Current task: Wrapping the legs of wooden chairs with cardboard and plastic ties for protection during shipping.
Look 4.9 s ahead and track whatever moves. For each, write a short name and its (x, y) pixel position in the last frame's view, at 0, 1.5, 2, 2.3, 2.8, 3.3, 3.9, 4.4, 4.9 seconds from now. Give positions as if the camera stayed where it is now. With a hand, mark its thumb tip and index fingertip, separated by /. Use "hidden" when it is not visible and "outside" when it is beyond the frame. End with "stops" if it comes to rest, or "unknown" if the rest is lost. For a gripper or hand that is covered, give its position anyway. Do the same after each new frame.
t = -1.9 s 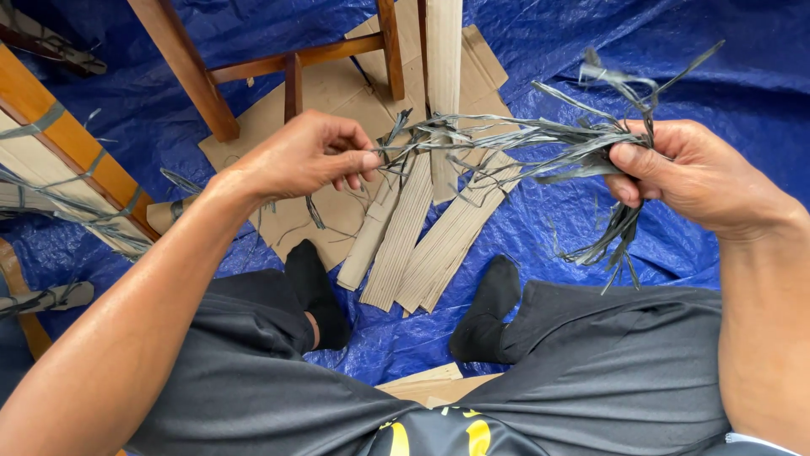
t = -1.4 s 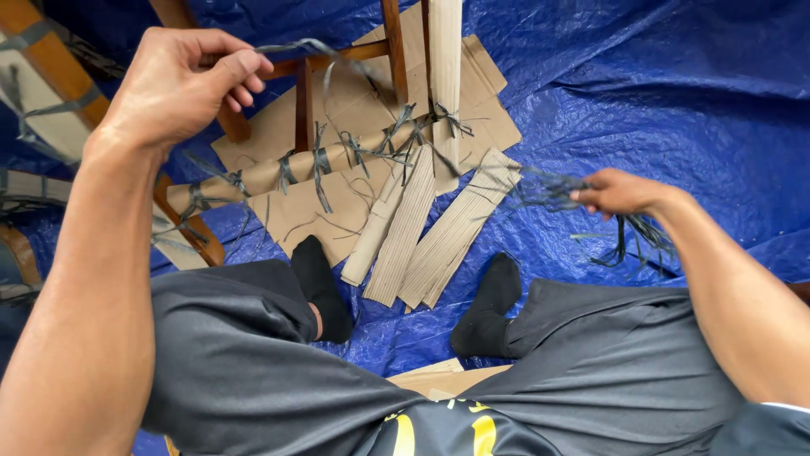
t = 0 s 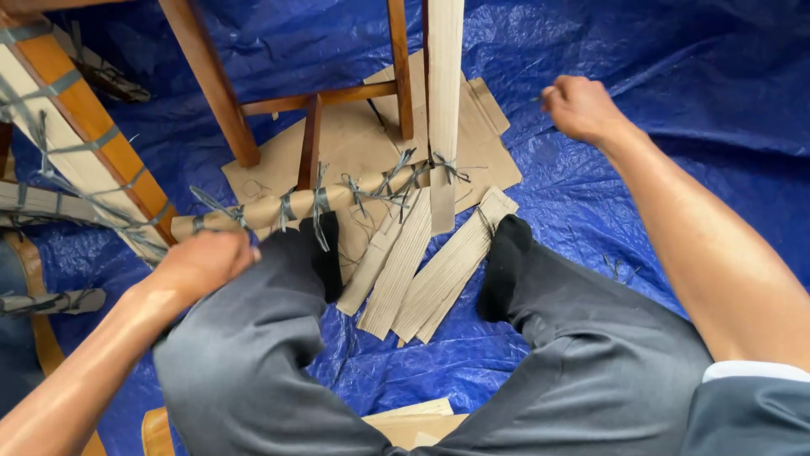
grey plastic tie strip: hidden (436, 97) (429, 118) (448, 110) (446, 125) (450, 120) (451, 110) (472, 100) (465, 104)
left hand: (253, 255)/(235, 262) (417, 114)/(406, 125) (470, 147)/(448, 153) (458, 96)/(446, 104) (438, 117)/(441, 119) (453, 103)/(451, 122) (398, 99)/(395, 108) (465, 117)/(462, 105) (447, 104)/(455, 96)
right hand: (546, 90)/(548, 104) (488, 118)/(475, 117) (454, 116)/(449, 104) (452, 127)/(453, 118) (453, 130)/(451, 120) (462, 134)/(459, 126) (503, 104)/(502, 108) (459, 92)/(470, 90) (463, 106)/(460, 102)

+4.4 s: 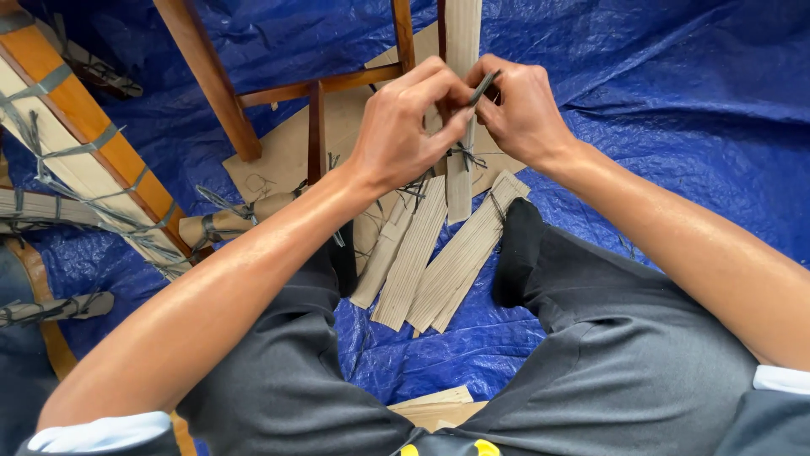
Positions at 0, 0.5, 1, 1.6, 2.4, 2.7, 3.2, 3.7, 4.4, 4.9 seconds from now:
bundle of grey plastic ties: hidden hidden hidden hidden hidden (635, 272) (612, 126) (537, 154) (498, 235) (431, 288)
grey plastic tie strip: hidden hidden hidden hidden hidden hidden hidden (493, 87) (399, 66) (400, 96)
left hand: (469, 114)/(465, 102) (448, 99)/(456, 91) (458, 103)/(444, 98) (450, 96)/(447, 86) (384, 80)/(382, 56) (394, 82)/(393, 59) (453, 97)/(454, 81) (475, 105)/(472, 86) outside/(347, 6) outside/(366, 21)
right hand: (461, 85)/(473, 83) (465, 101)/(462, 97) (470, 97)/(477, 86) (474, 100)/(475, 89) (561, 215)/(561, 193) (563, 209)/(564, 199) (586, 123)/(578, 133) (518, 162)/(505, 170) (469, 230)/(470, 241) (470, 115)/(470, 42)

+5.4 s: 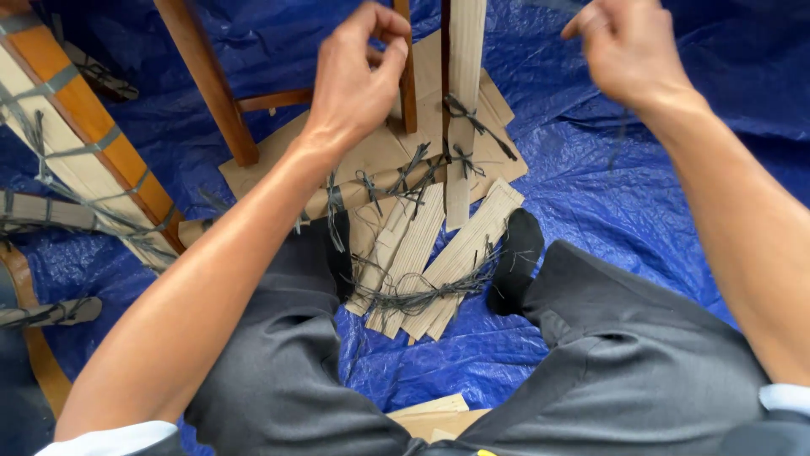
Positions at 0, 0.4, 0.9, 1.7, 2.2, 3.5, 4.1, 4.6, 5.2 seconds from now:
grey plastic tie strip: (430, 84) (436, 73) (442, 55) (450, 58) (484, 81) (464, 61) (454, 61) (473, 53) (462, 74)
left hand: (406, 37)/(402, 28) (431, 76)/(445, 26) (420, 67)/(428, 63) (424, 56)/(418, 58) (486, 79)/(469, 78) (420, 51)/(414, 75) (461, 64)/(443, 65) (462, 36)/(463, 30) (463, 69)/(460, 57)
right hand: (586, 12)/(572, 30) (464, 73)/(455, 62) (498, 50)/(498, 49) (510, 58)/(501, 61) (476, 80)/(470, 65) (508, 75)/(517, 75) (461, 42)/(474, 46) (471, 55)/(472, 59) (478, 74)/(477, 64)

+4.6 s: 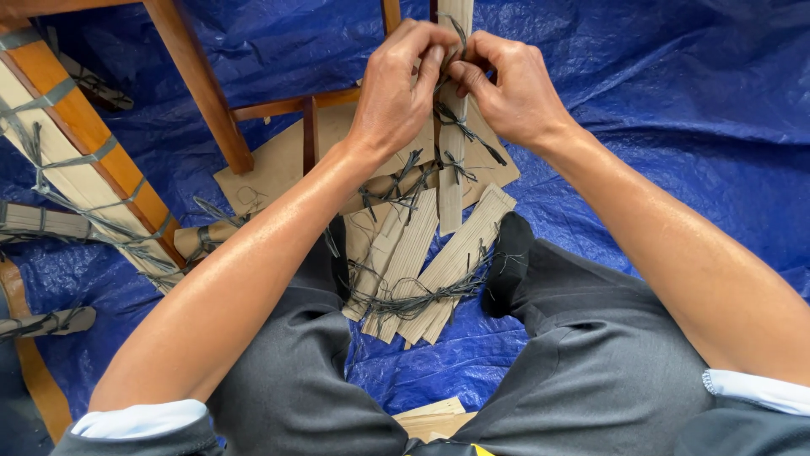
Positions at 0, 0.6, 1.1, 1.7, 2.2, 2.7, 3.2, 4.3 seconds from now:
bundle of grey plastic ties: (424, 300) (424, 300) (424, 300) (424, 300) (424, 300) (418, 271) (465, 219) (436, 286)
grey plastic tie strip: (453, 61) (443, 81) (447, 73) stops
left hand: (446, 44)/(446, 38) (449, 75)/(445, 64) (447, 64)/(454, 48) (438, 64)/(432, 55) unknown
right hand: (455, 62)/(457, 66) (463, 80)/(461, 71) (468, 68)/(470, 60) (477, 88)/(485, 81) (481, 274)/(475, 246) (446, 274)/(448, 271) (522, 223)/(516, 228) (481, 268)/(484, 261)

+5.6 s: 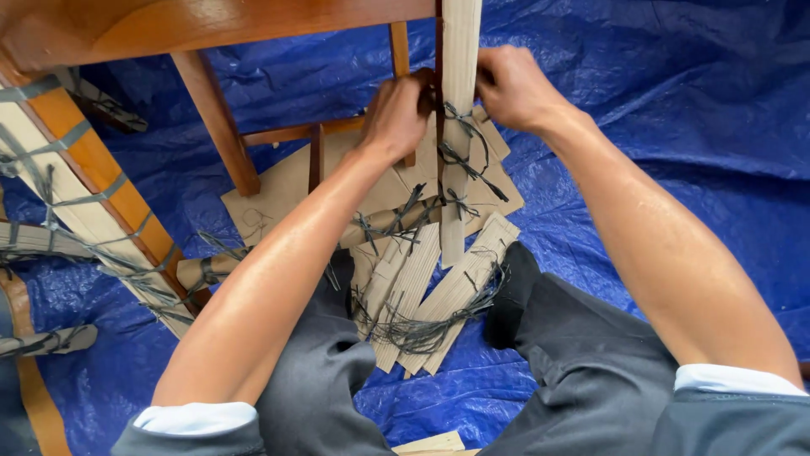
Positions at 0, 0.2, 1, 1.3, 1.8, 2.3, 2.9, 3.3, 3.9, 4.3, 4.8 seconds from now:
grey plastic tie strip: (433, 91) (434, 63) (436, 59) (437, 59) (473, 92) (456, 95) (454, 72) (452, 67) (454, 54) (460, 66) (470, 64)
left hand: (423, 100)/(435, 61) (414, 68)/(419, 70) (404, 60)/(388, 73) (411, 72)/(397, 82) (475, 101)/(455, 101) (426, 57)/(437, 48) (455, 60)/(459, 84) (408, 52)/(410, 78) (462, 54)/(447, 62) (451, 66)/(459, 51) (463, 68)/(454, 64)
right hand: (476, 80)/(468, 77) (494, 62)/(493, 62) (517, 81)/(495, 76) (499, 62)/(491, 59) (466, 80)/(462, 69) (463, 89)/(456, 81) (468, 83)/(470, 81) (497, 57)/(507, 62) (463, 63)/(464, 57) (468, 77)/(473, 71) (477, 64)/(485, 61)

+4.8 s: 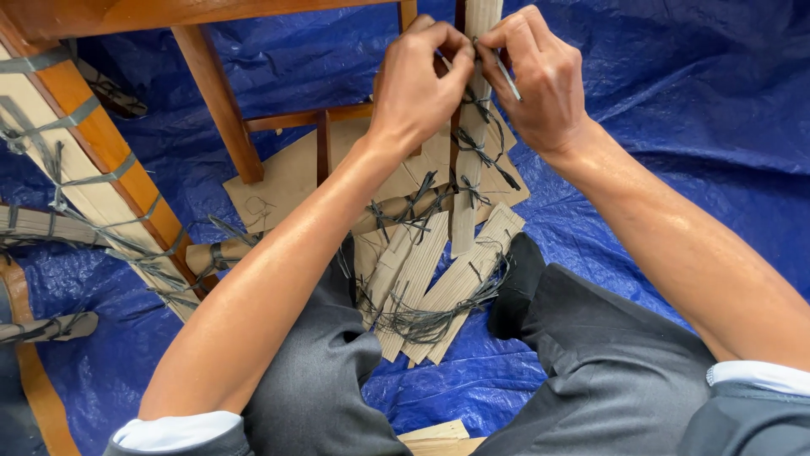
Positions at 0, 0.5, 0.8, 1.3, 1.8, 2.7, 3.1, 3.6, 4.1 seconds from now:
bundle of grey plastic ties: (433, 319) (433, 319) (433, 319) (433, 319) (433, 319) (528, 248) (540, 208) (555, 176) (566, 173)
left hand: (471, 52)/(461, 48) (470, 37)/(472, 41) (449, 30)/(450, 40) (435, 38)/(434, 51) (442, 101)/(425, 111) (436, 192)/(441, 187) (470, 175)/(460, 160) (480, 252)/(477, 229) (525, 247)/(515, 220)
right hand: (486, 48)/(495, 45) (485, 47)/(492, 48) (495, 49)/(507, 54) (532, 85)/(545, 84) (470, 291)/(469, 270) (553, 237)/(545, 246) (569, 197)/(554, 208) (574, 162)/(560, 180) (613, 114)/(544, 157)

